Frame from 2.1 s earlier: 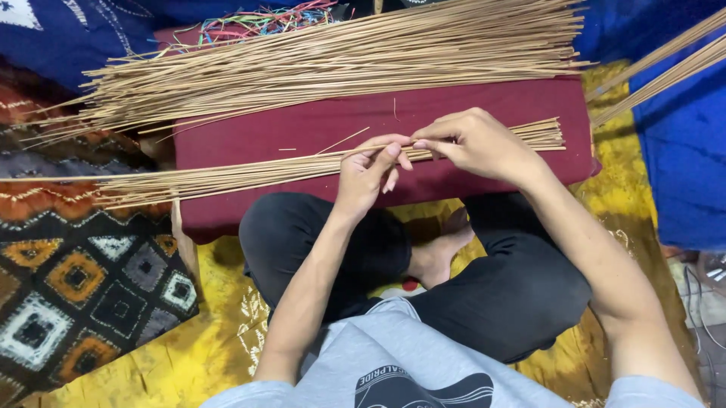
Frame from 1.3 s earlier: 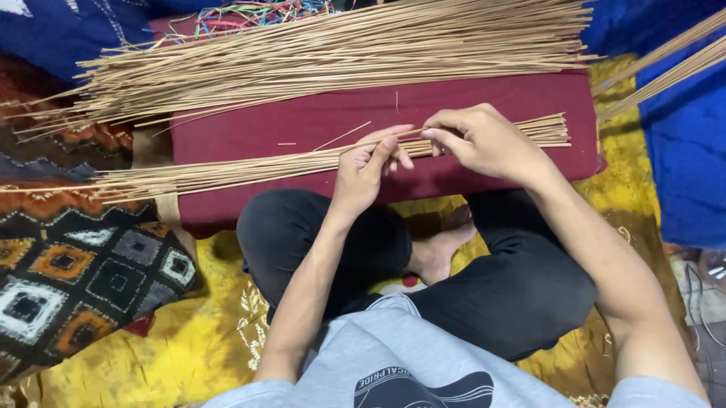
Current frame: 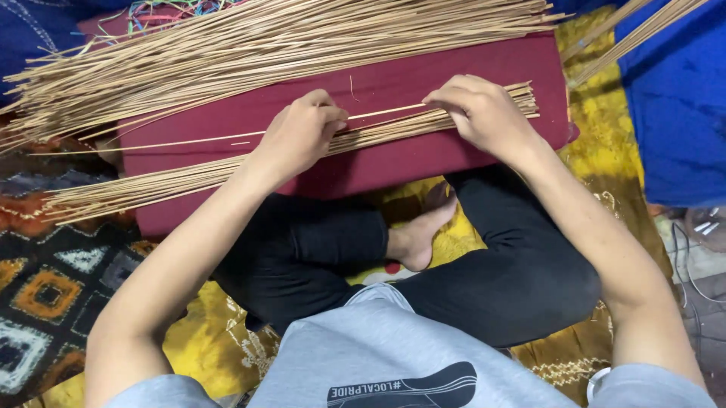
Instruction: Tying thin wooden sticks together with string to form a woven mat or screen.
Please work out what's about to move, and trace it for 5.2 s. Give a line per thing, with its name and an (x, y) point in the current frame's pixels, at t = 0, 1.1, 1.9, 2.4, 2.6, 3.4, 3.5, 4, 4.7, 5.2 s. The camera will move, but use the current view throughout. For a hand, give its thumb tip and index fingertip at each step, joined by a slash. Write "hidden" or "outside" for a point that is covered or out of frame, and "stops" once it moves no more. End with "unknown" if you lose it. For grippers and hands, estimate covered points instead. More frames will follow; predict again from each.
small bundle of thin wooden sticks: (295, 154) (295, 154) (314, 153) (318, 154) (321, 145) (294, 157) (293, 160) (288, 162) (280, 162) (286, 157)
left hand: (340, 123)/(346, 121) (358, 138)/(359, 135) (381, 157)/(367, 133) (381, 144)/(358, 147) (369, 141)/(341, 143) (363, 142)/(346, 145) (371, 144)/(354, 146) (369, 142)/(353, 149) (364, 134)/(352, 143) (354, 144)/(334, 149)
right hand: (457, 104)/(428, 100) (423, 144)/(412, 110) (427, 131)/(429, 122) (426, 134)/(449, 102) (602, 37)/outside (573, 22)/(504, 9) (551, 17)/(488, 20) (542, 20)/(468, 41) (541, 25)/(542, 57) (443, 108)/(456, 114)

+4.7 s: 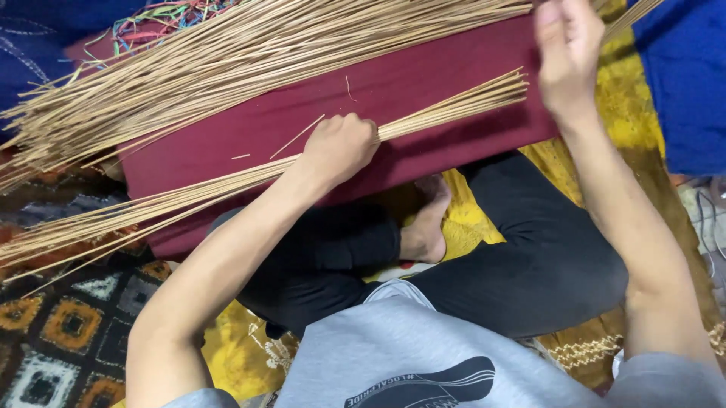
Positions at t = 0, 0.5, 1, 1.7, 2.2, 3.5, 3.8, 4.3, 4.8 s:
small bundle of thin wooden sticks: (284, 167) (288, 162) (291, 158) (297, 160) (304, 172) (315, 162) (299, 157) (302, 168) (317, 158)
left hand: (366, 134)/(354, 144) (357, 145)/(337, 152) (381, 143)/(355, 144) (379, 138)/(383, 139) (382, 144)/(378, 143) (371, 144)/(378, 136) (370, 142)/(371, 130) (375, 142)/(383, 134) (374, 140)/(380, 128)
right hand: (550, 5)/(552, 38) (446, 98)/(461, 104) (425, 122)/(425, 115) (414, 141)/(396, 123) (423, 136)/(399, 117) (423, 121)/(424, 104) (419, 125)/(430, 117) (429, 131)/(416, 111) (434, 117)/(426, 98)

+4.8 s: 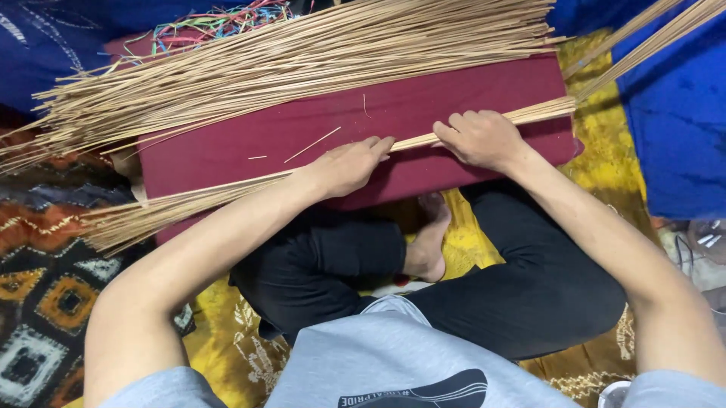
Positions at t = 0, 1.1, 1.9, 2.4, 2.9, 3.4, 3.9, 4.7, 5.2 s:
single thin wooden stick: hidden hidden hidden hidden hidden (288, 131) (269, 143) (263, 150) (259, 134)
left hand: (384, 155)/(390, 146) (383, 162)/(386, 148) (396, 117)/(372, 104) (335, 71)/(340, 74) (353, 71)/(356, 66) (371, 109)/(377, 102) (366, 127)/(366, 135) (374, 132)/(377, 139) (367, 127)/(367, 129)
right hand: (439, 141)/(434, 123) (433, 154)/(444, 132) (434, 107)/(445, 86) (388, 65)/(391, 63) (426, 57)/(419, 53) (407, 101)/(405, 96) (397, 115)/(391, 115) (412, 124)/(403, 122) (411, 121)/(399, 117)

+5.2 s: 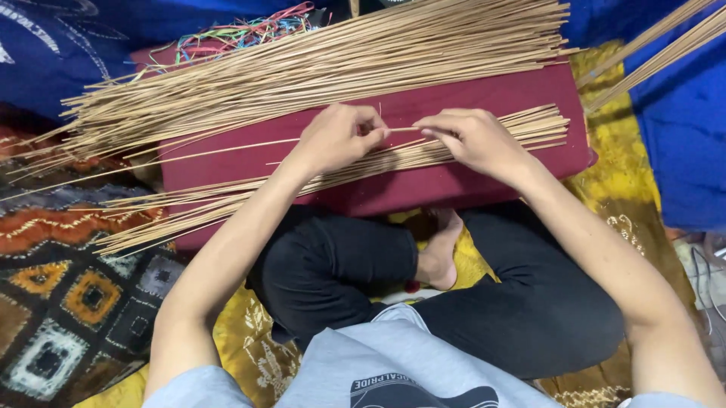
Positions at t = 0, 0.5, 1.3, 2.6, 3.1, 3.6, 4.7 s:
single thin wooden stick: (278, 142) (275, 160) (273, 154) (277, 152) (282, 146) (283, 153) (276, 149)
left hand: (383, 136)/(383, 138) (403, 137)/(391, 141) (395, 121)/(403, 127) (388, 134)/(400, 137) (393, 135)/(391, 139) stops
right hand: (426, 131)/(415, 127) (424, 134)/(418, 133) (423, 117)/(407, 115) (424, 121)/(415, 130) (418, 124)/(409, 133) stops

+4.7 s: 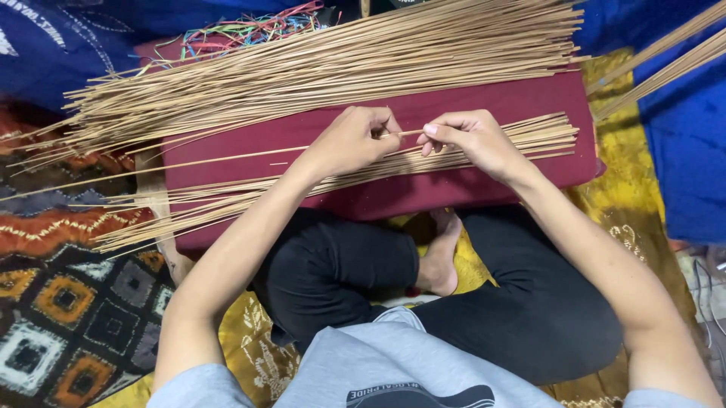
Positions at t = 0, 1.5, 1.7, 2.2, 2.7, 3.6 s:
left hand: (400, 143)/(398, 145) (410, 146)/(386, 150) (416, 145)/(406, 147) (413, 137)/(398, 149) (410, 137)/(394, 151) (399, 144)/(392, 158)

